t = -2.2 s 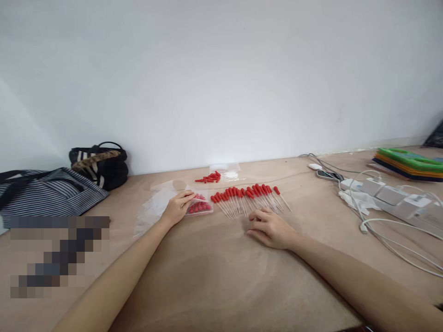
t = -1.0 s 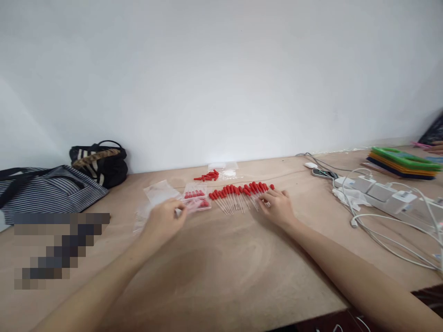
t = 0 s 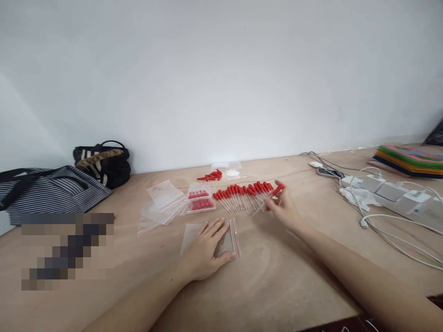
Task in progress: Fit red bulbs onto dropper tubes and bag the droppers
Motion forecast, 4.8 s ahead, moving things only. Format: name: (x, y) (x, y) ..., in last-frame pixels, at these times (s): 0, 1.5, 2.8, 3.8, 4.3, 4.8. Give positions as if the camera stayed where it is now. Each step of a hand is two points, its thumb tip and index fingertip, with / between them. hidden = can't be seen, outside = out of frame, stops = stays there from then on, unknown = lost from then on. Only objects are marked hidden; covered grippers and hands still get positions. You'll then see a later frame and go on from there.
clear zip bag: (211, 240) (214, 239) (222, 237) stops
dropper with red bulb: (270, 197) (228, 244) stops
dropper with red bulb: hidden hidden (264, 198) (262, 197) (260, 210) (245, 221)
left hand: (234, 256)/(230, 224) (241, 256)/(237, 224) (227, 253)/(230, 232) (229, 254)/(232, 233) (229, 254)/(230, 230) (228, 253)/(230, 226)
right hand: (265, 196)/(274, 180) (242, 241)/(245, 229) (262, 200)/(266, 201) (257, 197)/(257, 199) (251, 212)/(261, 199) (246, 225)/(251, 220)

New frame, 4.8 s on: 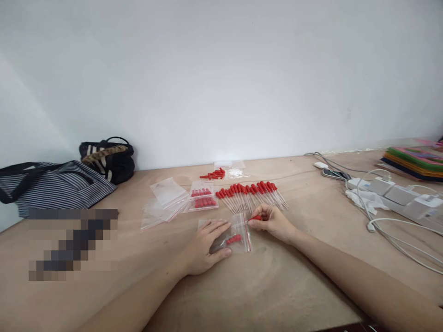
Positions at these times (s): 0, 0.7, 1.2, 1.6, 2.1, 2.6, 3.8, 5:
dropper with red bulb: (248, 220) (239, 233) (229, 233) stops
dropper with red bulb: hidden hidden hidden hidden (282, 196) (283, 196) (251, 212) (229, 229)
right hand: (249, 224)/(254, 219) (248, 232)/(241, 227) (237, 229)/(235, 228) (235, 231)/(239, 237) (277, 193)/(281, 195) (276, 192)/(281, 200) (249, 209)/(256, 207) (279, 191)/(280, 191)

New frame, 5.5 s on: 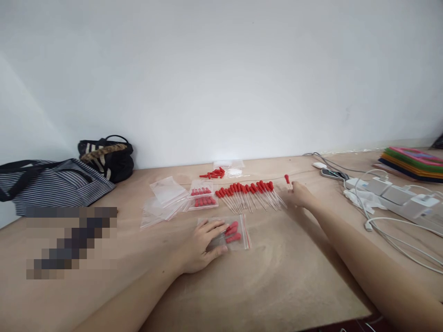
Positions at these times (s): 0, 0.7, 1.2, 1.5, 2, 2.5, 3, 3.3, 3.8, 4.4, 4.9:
dropper with red bulb: (289, 186) (262, 210) (257, 214) (256, 218) (246, 230) (235, 232) (228, 235) stops
dropper with red bulb: (276, 193) (276, 193) (276, 193) (276, 193) (276, 193) (276, 193) (276, 193) (276, 193) (275, 194) (270, 193) (260, 206)
right hand: (288, 192)/(287, 187) (257, 207)/(265, 197) (254, 208)/(258, 206) (251, 214)/(259, 213) (244, 235)/(251, 231) (246, 233)/(244, 228) (238, 242)/(244, 228) (254, 213)/(258, 212) (273, 195)/(276, 200) (264, 197)/(270, 187) (255, 203)/(265, 202)

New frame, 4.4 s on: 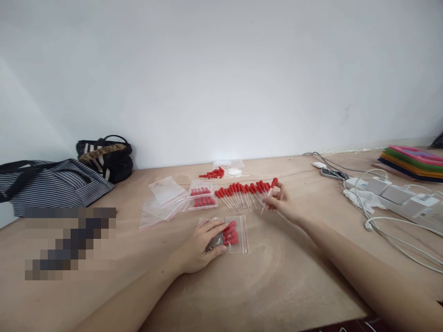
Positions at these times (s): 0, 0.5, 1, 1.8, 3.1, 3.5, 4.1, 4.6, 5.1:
dropper with red bulb: (270, 194) (260, 207) (255, 213) (243, 216) (227, 220) (224, 220) hidden hidden hidden
left hand: (225, 248)/(230, 226) (226, 249)/(228, 230) (226, 248)/(229, 229) (226, 248)/(228, 223) (222, 246)/(226, 217) (223, 245)/(227, 219) (222, 249)/(229, 224) (210, 230)/(218, 221) (219, 254)/(226, 255)
right hand: (263, 197)/(270, 187) (255, 203)/(264, 203) (252, 211)/(261, 209) (248, 211)/(249, 212) (230, 217)/(229, 218) (232, 219)/(228, 221) (238, 220)/(234, 210) (253, 241)/(243, 228) (248, 235)/(244, 233)

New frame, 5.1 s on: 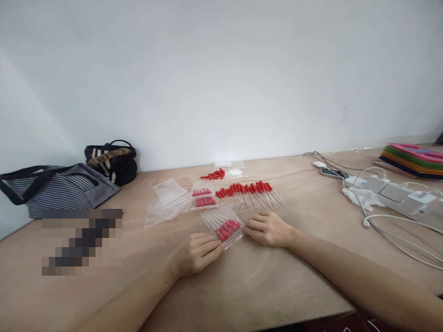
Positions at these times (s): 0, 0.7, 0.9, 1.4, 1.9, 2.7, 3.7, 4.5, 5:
clear zip bag: (223, 226) (223, 224) (223, 223) (223, 221) (221, 221) (220, 223) (190, 176) (199, 186) (199, 186)
left hand: (220, 251)/(227, 252) (221, 242)/(225, 243) (221, 242)/(224, 245) (222, 237)/(227, 238) (222, 238)/(227, 239) (216, 236)/(212, 245) (188, 180)/(186, 183) (177, 200)/(176, 199) (169, 194)/(169, 197)
right hand: (248, 233)/(244, 231) (245, 229)/(245, 228) (246, 230)/(247, 231) (241, 234)/(242, 234) (230, 238)/(232, 239) (243, 227)/(243, 227) stops

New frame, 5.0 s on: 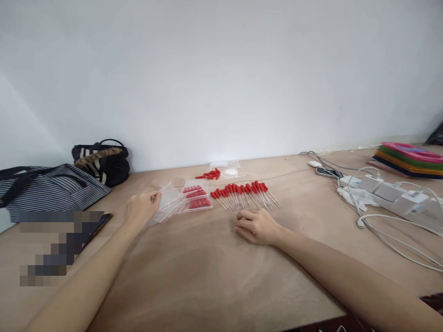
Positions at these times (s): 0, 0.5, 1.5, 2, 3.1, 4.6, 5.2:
clear zip bag: (163, 196) (194, 239) (205, 237) (203, 236) (209, 230) (212, 234) (213, 234)
dropper with red bulb: hidden hidden hidden hidden hidden (253, 211) (236, 228)
left hand: (162, 196)/(163, 199) (229, 254)/(223, 246) (235, 256)/(229, 218) (233, 249)/(227, 216) (221, 241)/(221, 216) (227, 256)/(223, 218) (226, 253)/(222, 217)
right hand: (238, 229)/(240, 228) (240, 227)/(240, 227) (236, 242)/(231, 238) (233, 259)/(221, 244) (244, 261)/(227, 239) (250, 210)/(257, 190) (243, 223)/(244, 217)

